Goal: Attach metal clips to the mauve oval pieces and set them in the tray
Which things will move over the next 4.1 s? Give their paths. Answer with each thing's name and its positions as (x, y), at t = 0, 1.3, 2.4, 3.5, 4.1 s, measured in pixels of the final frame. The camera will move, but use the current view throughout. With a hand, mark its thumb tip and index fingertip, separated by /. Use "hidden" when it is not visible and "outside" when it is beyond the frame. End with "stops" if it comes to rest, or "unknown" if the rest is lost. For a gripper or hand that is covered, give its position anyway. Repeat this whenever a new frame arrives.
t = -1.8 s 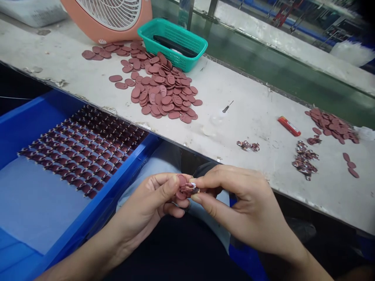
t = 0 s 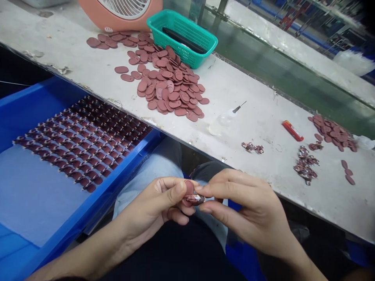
mauve oval piece: (188, 190) (163, 152) outside outside outside
metal clip: (195, 199) (154, 163) outside outside outside
clear glue bottle with needle tip: (222, 123) (222, 123) (222, 123) (222, 123) (237, 158)
left hand: (193, 181)/(197, 195) (165, 172)/(154, 169) outside unknown
right hand: (203, 206)/(198, 193) (170, 171)/(160, 161) unknown

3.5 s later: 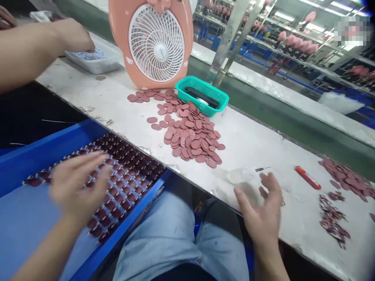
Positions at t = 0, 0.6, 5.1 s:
clear glue bottle with needle tip: (240, 176) (267, 220) (250, 168)
right hand: (237, 187)/(268, 173) (259, 223)/(250, 209) (353, 115)/(352, 108)

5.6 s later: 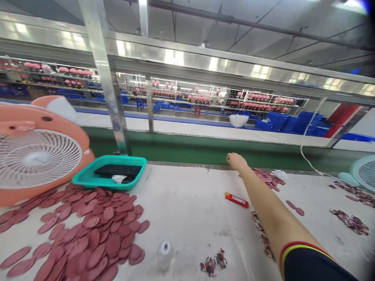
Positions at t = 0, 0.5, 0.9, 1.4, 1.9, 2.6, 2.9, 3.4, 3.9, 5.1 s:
right hand: (225, 142)/(226, 139) outside unknown

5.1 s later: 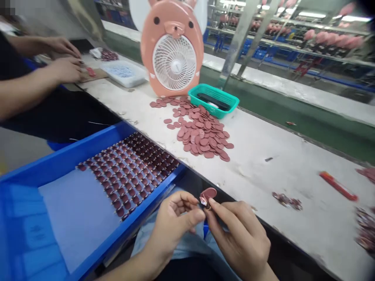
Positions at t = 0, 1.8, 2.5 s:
mauve oval piece: (209, 194) hidden (95, 171)
metal clip: (204, 202) hidden (90, 170)
clear glue bottle with needle tip: (253, 169) (253, 169) (261, 182)
left hand: (206, 210)/(196, 206) (103, 152)/(95, 143) (187, 166)/(190, 152)
right hand: (214, 210)/(210, 205) (247, 192)/(289, 182) (260, 185)/(258, 177)

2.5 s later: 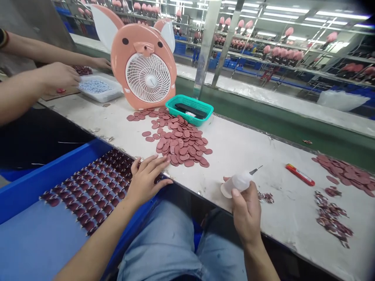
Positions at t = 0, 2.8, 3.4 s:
clear glue bottle with needle tip: (236, 185) hidden (256, 265)
left hand: (169, 179)/(170, 164) (182, 233)/(188, 218) (182, 233)/(188, 219)

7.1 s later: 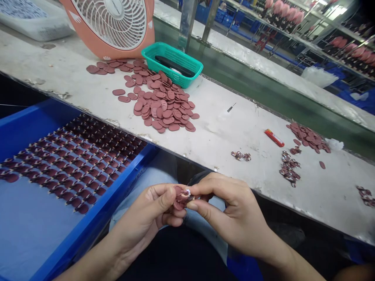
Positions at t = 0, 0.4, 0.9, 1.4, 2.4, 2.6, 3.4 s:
metal clip: (187, 196) (187, 199) (185, 210) (184, 217) (183, 195) (183, 194) (178, 195)
left hand: (181, 187)/(182, 202) (182, 188)/(185, 201) (183, 194)/(186, 203) (182, 200)/(188, 201) (181, 185)/(181, 197) (179, 186)/(181, 194) (172, 187)/(179, 193)
right hand: (188, 204)/(186, 197) (191, 206)/(186, 201) (191, 213)/(185, 211) (190, 217)/(183, 215) (184, 201)/(180, 198) (183, 200)/(180, 197) (179, 201)/(171, 196)

